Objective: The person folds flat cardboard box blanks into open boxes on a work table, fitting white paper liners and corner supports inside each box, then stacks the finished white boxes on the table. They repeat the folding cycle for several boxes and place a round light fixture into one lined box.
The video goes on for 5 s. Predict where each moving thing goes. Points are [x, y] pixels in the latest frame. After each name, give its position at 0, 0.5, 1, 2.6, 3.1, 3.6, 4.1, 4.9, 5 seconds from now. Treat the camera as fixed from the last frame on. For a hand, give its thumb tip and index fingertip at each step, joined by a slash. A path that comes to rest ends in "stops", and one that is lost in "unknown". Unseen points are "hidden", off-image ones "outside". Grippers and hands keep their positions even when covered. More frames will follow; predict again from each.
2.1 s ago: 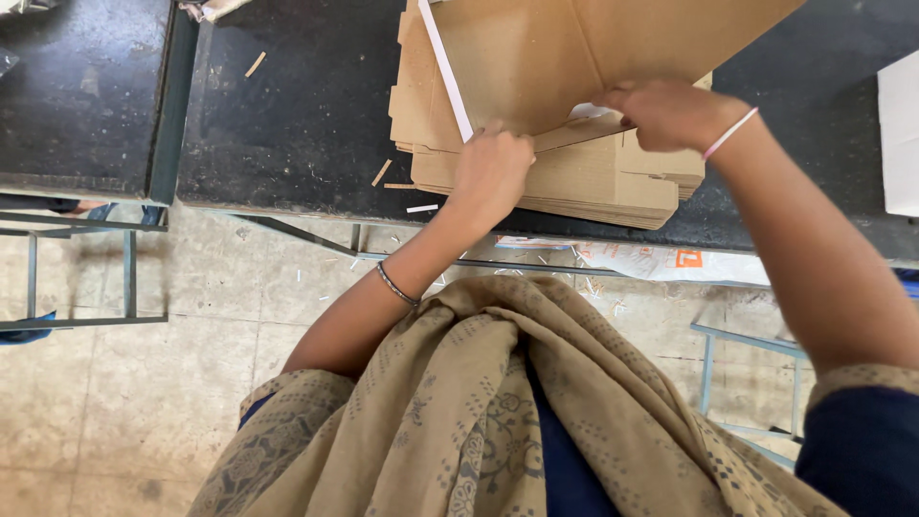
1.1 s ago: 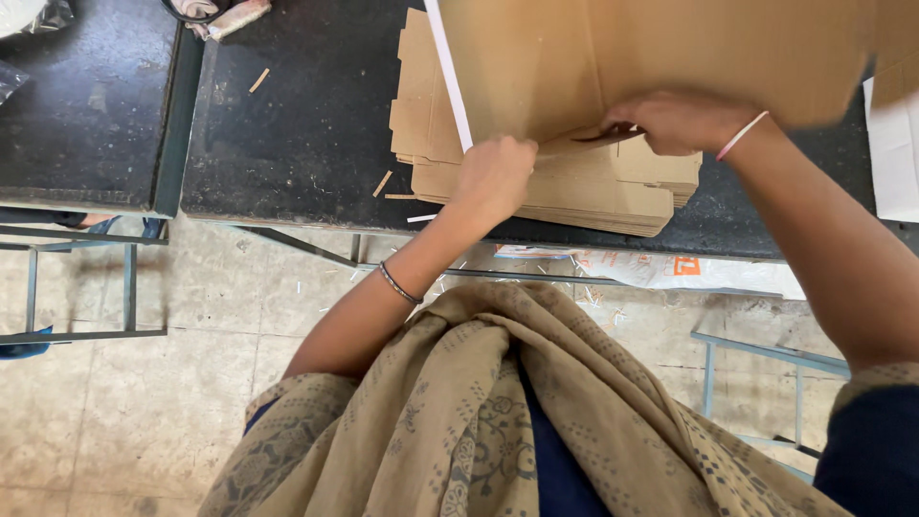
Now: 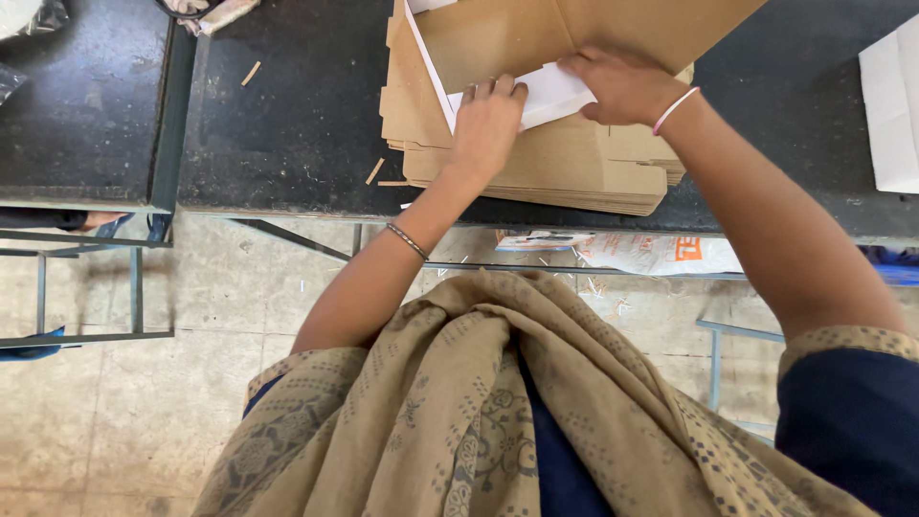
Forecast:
white and brown cardboard box: [510, 55] [500, 54] [509, 58] [568, 52] [528, 77] [512, 87] [556, 87] stops
round white light fixture in plastic wrap: hidden hidden hidden hidden outside outside [231, 94] [582, 20] [589, 48]
left hand: [517, 127]/[518, 93] [515, 119]/[523, 78] [534, 127]/[520, 122] [647, 72]/[635, 44] [2, 73]/outside outside [222, 119]/[175, 102] [315, 114]/[294, 79] [353, 94]/[328, 54]
right hand: [583, 116]/[561, 63] [559, 122]/[538, 72] [552, 127]/[549, 107] [667, 84]/[678, 65] unknown

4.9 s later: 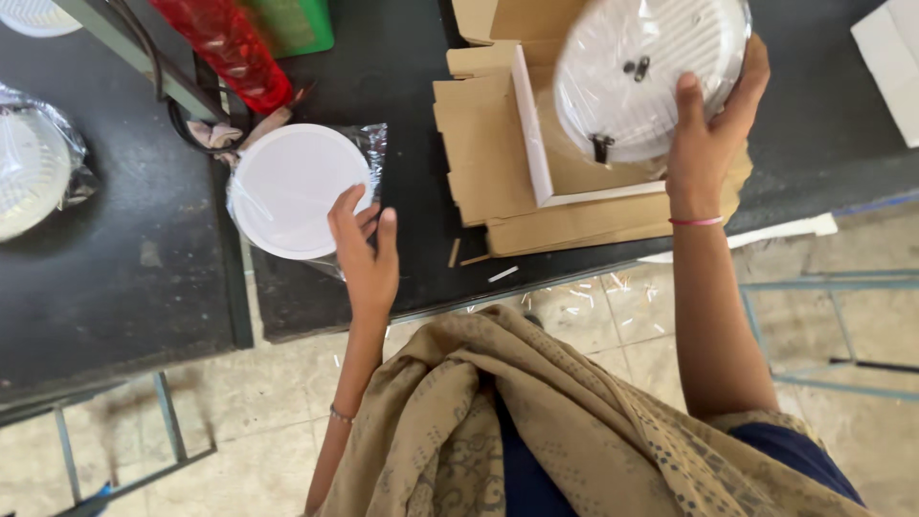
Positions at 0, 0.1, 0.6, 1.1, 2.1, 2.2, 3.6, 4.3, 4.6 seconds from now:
white and brown cardboard box: [596, 136] [596, 136] [589, 116] [598, 121] [604, 117] [606, 116] [610, 18] [650, 10] [619, 37]
round white light fixture in plastic wrap: [646, 72] [637, 88] [596, 124] [596, 124] hidden hidden hidden hidden hidden
left hand: [391, 212]/[362, 183] [427, 184]/[395, 153] unknown
right hand: [674, 90]/[725, 51] [669, 92]/[716, 56] outside [711, 31]/[720, 5] [680, 195]/[681, 124] [685, 191]/[685, 122] outside [771, 0]/outside [734, 6]/[748, 25]

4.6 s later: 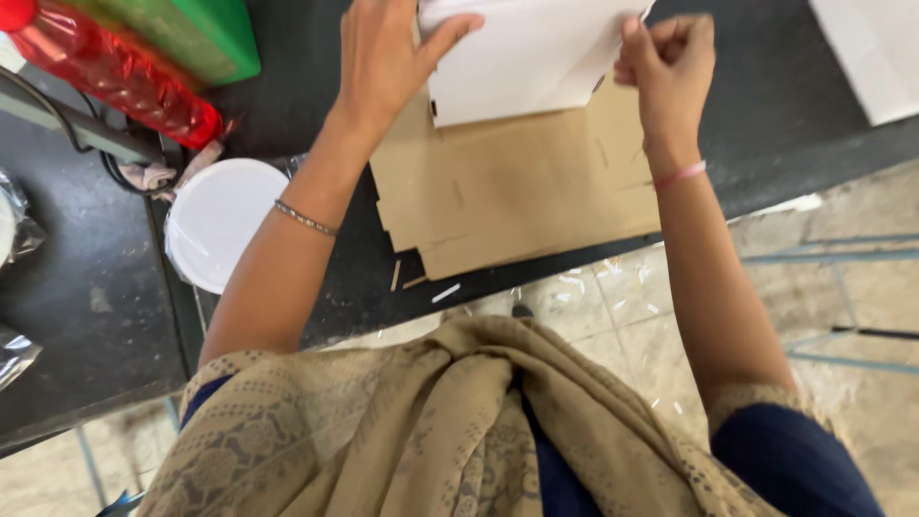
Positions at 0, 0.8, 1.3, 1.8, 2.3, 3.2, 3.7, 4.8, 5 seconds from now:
white and brown cardboard box: [524, 55] outside outside outside outside hidden hidden hidden hidden
white and brown cardboard box: [524, 169] [524, 169] [524, 169] [524, 169] [524, 169] [516, 128] [516, 145] [544, 125] [539, 129]
left hand: [473, 24]/[426, 6] outside outside outside [830, 91]/[856, 19] [367, 315]/[347, 298] [397, 262]/[372, 243] [449, 213]/[426, 199] [451, 216]/[428, 190]
right hand: [639, 13]/[659, 30] [669, 314]/[651, 305] [766, 325]/[749, 313] [773, 315]/[757, 309] [729, 258]/[715, 251] [454, 76]/[458, 25] [534, 328]/[509, 294] [693, 130]/[700, 109] [665, 145]/[674, 103]

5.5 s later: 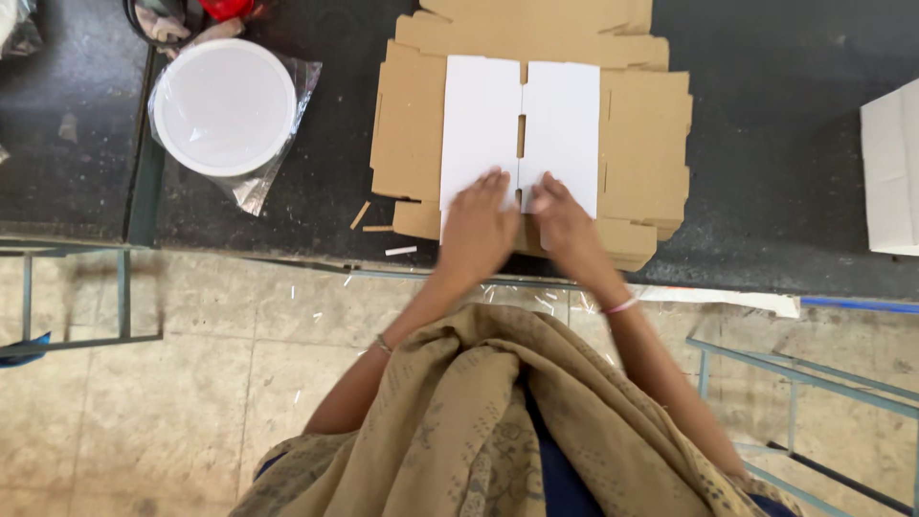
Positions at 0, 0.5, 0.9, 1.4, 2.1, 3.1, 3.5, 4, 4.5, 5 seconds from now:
white and brown cardboard box: [521, 136] [534, 142] [531, 142] [530, 149] [516, 158] [528, 133] [531, 143] [531, 152] [535, 153] [543, 137]
left hand: [502, 196]/[496, 170] [472, 50]/[446, 46] [490, 94]/[499, 56] outside/[473, 35] [473, 271]/[466, 233] [422, 12]/[456, 24] [435, 19]/[471, 36] [461, 93]/[460, 67] [476, 102]/[455, 62] [466, 122]/[431, 95]
right hand: [548, 202]/[549, 177] [616, 73]/[614, 75] [574, 93]/[587, 60] [641, 2]/[592, 44] [536, 281]/[547, 262] [553, 223]/[548, 215] [553, 228]/[545, 221] [541, 243]/[495, 215] [520, 241]/[520, 230] [501, 212]/[506, 196]

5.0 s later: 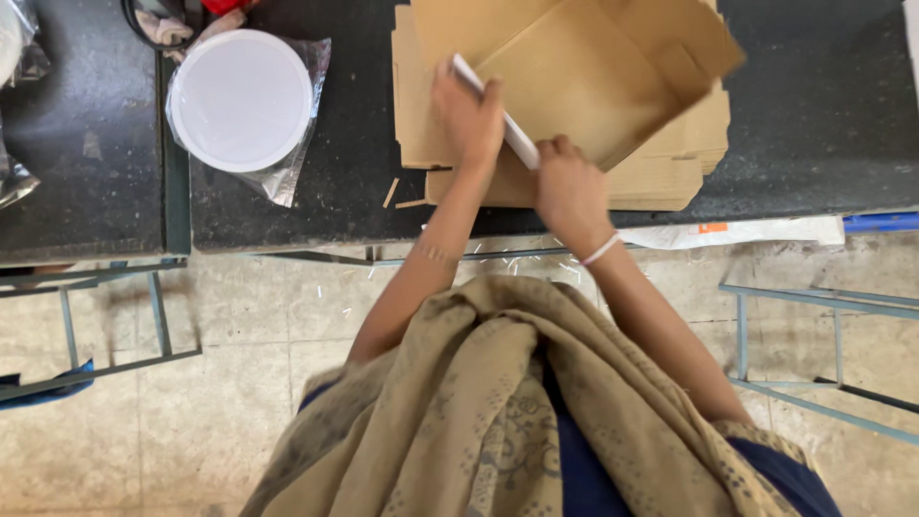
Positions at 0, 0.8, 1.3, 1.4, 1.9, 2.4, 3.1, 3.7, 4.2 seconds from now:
white and brown cardboard box: [582, 79] [590, 72] [550, 102] [550, 106] [568, 90] [565, 91] [561, 77] [565, 80] [576, 66]
left hand: [490, 80]/[450, 56] [561, 149]/[545, 137] [595, 152]/[570, 112] [611, 193]/[590, 167] [551, 152]/[547, 154] [581, 181]/[565, 174] [594, 166]/[575, 148] [635, 155]/[634, 140] [241, 110]/[190, 151]
right hand: [540, 171]/[543, 153] [565, 157]/[593, 151] [698, 91]/[677, 50] [693, 98]/[668, 74] [682, 159]/[675, 128] [674, 145]/[658, 137] [641, 161]/[618, 123] [645, 131]/[646, 109] [580, 153]/[582, 132]

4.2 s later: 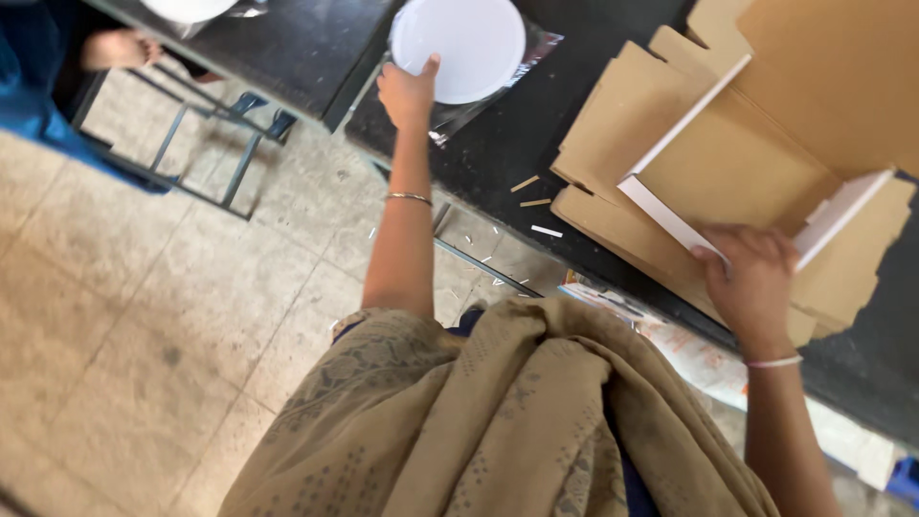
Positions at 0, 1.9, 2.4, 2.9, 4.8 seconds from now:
white and brown cardboard box: [747, 180] [731, 182] [734, 189] [750, 181] [833, 109]
round white light fixture in plastic wrap: [458, 43] [722, 180] hidden hidden hidden
right hand: [700, 254]/[714, 237] outside [813, 275]/[815, 239] [750, 300]/[810, 247] outside

